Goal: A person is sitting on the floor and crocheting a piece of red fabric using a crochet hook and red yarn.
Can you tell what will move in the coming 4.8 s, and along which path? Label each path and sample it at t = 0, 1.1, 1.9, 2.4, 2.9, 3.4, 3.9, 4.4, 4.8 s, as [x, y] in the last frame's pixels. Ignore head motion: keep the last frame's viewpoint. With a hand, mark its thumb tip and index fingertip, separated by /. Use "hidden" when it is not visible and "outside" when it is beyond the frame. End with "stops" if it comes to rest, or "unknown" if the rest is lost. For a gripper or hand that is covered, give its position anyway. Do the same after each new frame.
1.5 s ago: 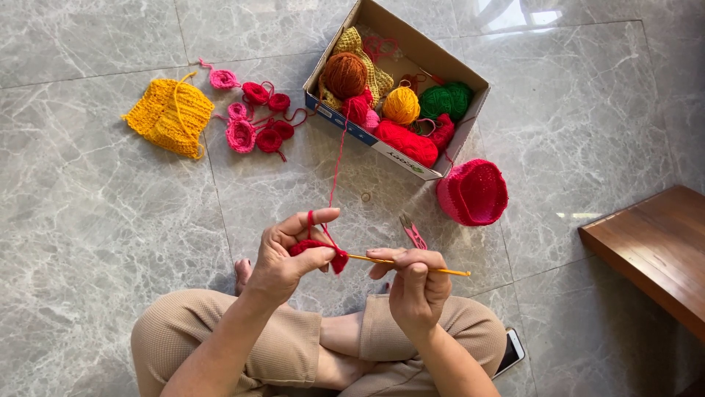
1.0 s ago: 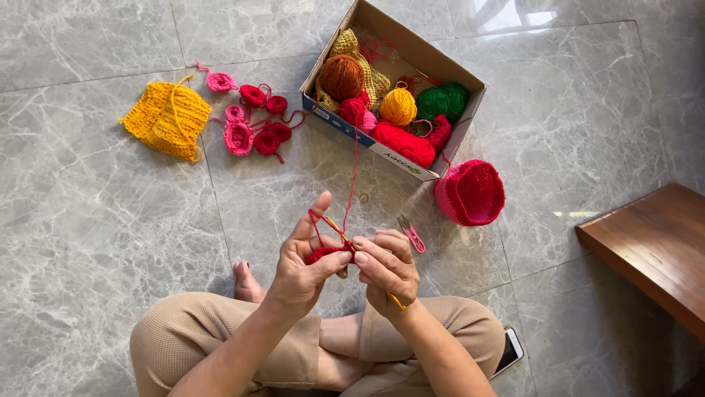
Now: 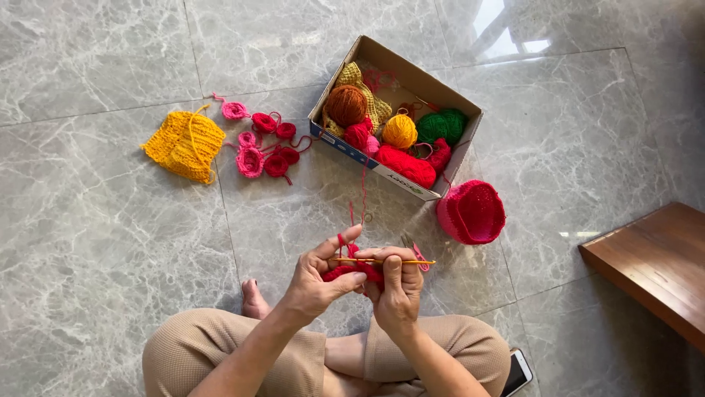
gold crochet hook: [383, 261] [391, 267] [374, 269] [395, 252] [397, 253] [372, 281] [406, 286] [392, 275] [402, 275]
red crocheted strip: [355, 271] [381, 292] [367, 268] [376, 274] [374, 276] [354, 261] [372, 282] [364, 275] [388, 294]
left hand: [360, 282]/[359, 229] [325, 250]/[313, 259] [360, 277]/[332, 216] [350, 273]/[345, 226] [340, 265]/[336, 228] [337, 260]/[327, 223] [334, 266]/[336, 248] [347, 282]/[349, 250] [328, 277]/[304, 284]
right hand: [395, 261]/[381, 258] [409, 254]/[396, 262] [373, 271]/[359, 262] [418, 246]/[403, 252] [421, 245]/[404, 250] [363, 278]/[361, 269] [406, 286]/[398, 280] [383, 275]/[379, 270] [418, 271]/[404, 272]

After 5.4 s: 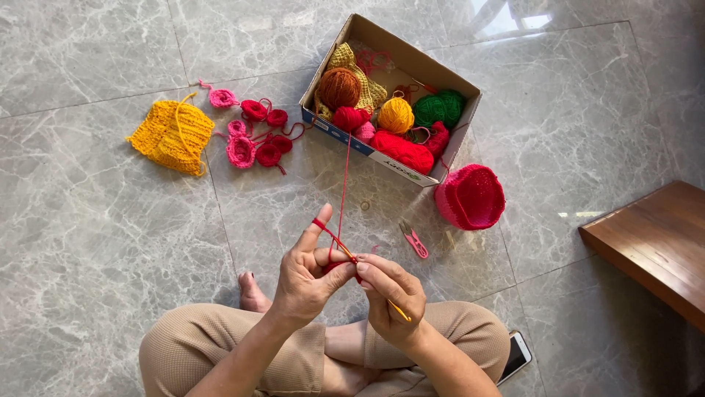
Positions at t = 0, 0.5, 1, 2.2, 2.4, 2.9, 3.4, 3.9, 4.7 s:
gold crochet hook: [371, 279] [380, 274] [389, 278] [395, 278] [392, 260] [408, 261] [401, 259] [376, 270] [402, 260]
red crocheted strip: [350, 270] [360, 276] [334, 260] [317, 275] [345, 265] [391, 287] [381, 277] [363, 269] [367, 274]
left hand: [353, 271]/[328, 209] [354, 271]/[319, 212] [332, 264]/[321, 202] [307, 275]/[320, 243] [334, 280]/[338, 241] [333, 275]/[310, 281] [357, 290]/[326, 201] [348, 275]/[334, 207] [335, 271]/[330, 213]
right hand: [364, 278]/[362, 268] [376, 276]/[370, 268] [381, 279]/[378, 269] [394, 282]/[385, 278] [409, 261]/[390, 260] [428, 245]/[410, 256] [419, 260]/[400, 257] [379, 279]/[373, 273] [412, 257]/[402, 262]

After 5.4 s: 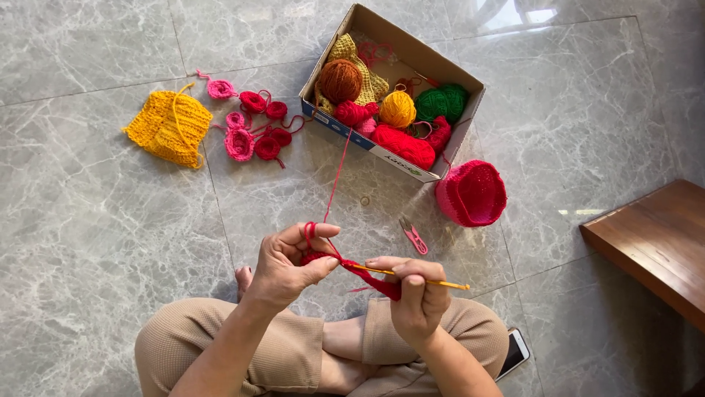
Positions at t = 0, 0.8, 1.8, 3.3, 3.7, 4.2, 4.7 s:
gold crochet hook: [408, 277] [403, 282] [377, 279] [403, 284] [401, 280] [402, 286] [398, 282]
red crocheted strip: [366, 276] [364, 275] [356, 274] [338, 258] [326, 287] [342, 277] [347, 259]
left hand: [332, 265]/[334, 232] [330, 268]/[331, 243] [341, 273]/[306, 202] [328, 285]/[336, 219] [318, 281]/[336, 222] [327, 289]/[321, 196] [342, 285]/[317, 197]
right hand: [411, 273]/[402, 273] [405, 284]/[402, 275] [375, 282]/[370, 274] [404, 295]/[396, 283] [406, 289]/[396, 279] [400, 295]/[391, 284] [408, 291]/[393, 281]

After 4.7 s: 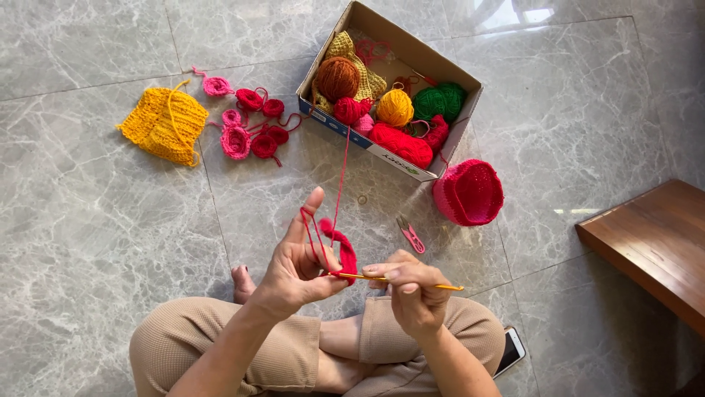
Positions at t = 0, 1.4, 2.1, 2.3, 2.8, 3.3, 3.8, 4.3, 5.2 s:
gold crochet hook: [397, 281] [396, 273] [392, 283] [395, 283] [380, 247] [384, 253] [382, 255] [377, 269] [401, 250]
red crocheted strip: [346, 258] [325, 282] [309, 285] [301, 278] [358, 265] [365, 262] [362, 261] [350, 259] [365, 264]
left hand: [341, 284]/[316, 195] [320, 279]/[332, 210] [308, 277]/[337, 227] [299, 271]/[323, 226] [344, 273]/[336, 210] [336, 267]/[331, 207] [331, 266]/[322, 198] [327, 265]/[320, 200] [329, 258]/[321, 204]
right hand: [407, 290]/[392, 280] [414, 275]/[398, 269] [391, 291]/[382, 281] [403, 293]/[392, 286] [397, 241]/[381, 243] [393, 253]/[377, 248] [386, 260]/[372, 253] [362, 268]/[356, 255] [422, 249]/[402, 248]

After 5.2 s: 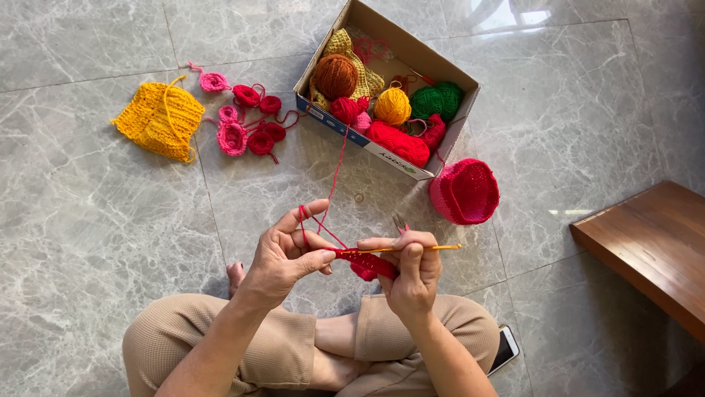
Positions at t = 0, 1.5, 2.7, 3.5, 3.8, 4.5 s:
gold crochet hook: [402, 249] [358, 265] [368, 281] [371, 273] [381, 281] [394, 286]
red crocheted strip: [366, 264] [329, 249] [341, 272] [345, 269] [340, 275] [322, 284]
left hand: [330, 257]/[322, 203] [336, 259]/[326, 205] [336, 267]/[333, 210] [333, 270]/[338, 212] [328, 278]/[342, 219] [310, 277]/[338, 226]
right hand: [423, 249]/[402, 247] [350, 267]/[347, 257] [359, 284]/[356, 273] [368, 283]/[360, 271] [380, 286]/[373, 278] [396, 293]/[386, 287]

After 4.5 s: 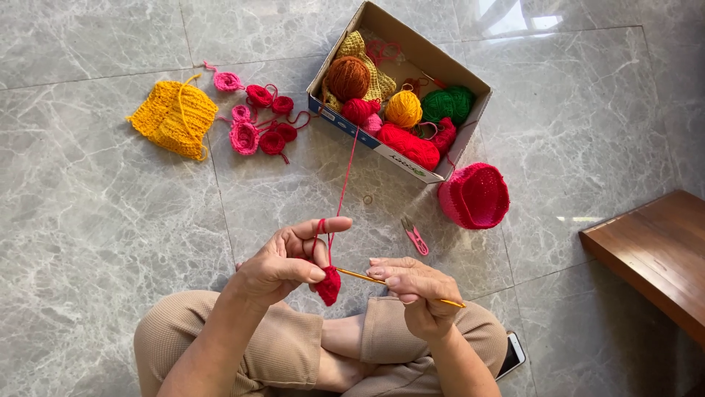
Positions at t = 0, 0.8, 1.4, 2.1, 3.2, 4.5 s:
gold crochet hook: [399, 287] [377, 258] [328, 252] [328, 262] [331, 272] [359, 232]
red crocheted strip: [327, 283] [356, 268] [371, 282] [374, 288] [394, 286] [334, 250]
left hand: [315, 276]/[345, 226] [346, 265]/[352, 259] [290, 271]/[296, 262] [296, 280]/[300, 268] [297, 285]/[299, 272] [314, 250]/[301, 199]
right hand: [401, 293]/[391, 287] [372, 266]/[370, 249] [450, 301]/[452, 298] [444, 319]/[444, 310] [504, 287]/[492, 279] [354, 225]/[342, 232]

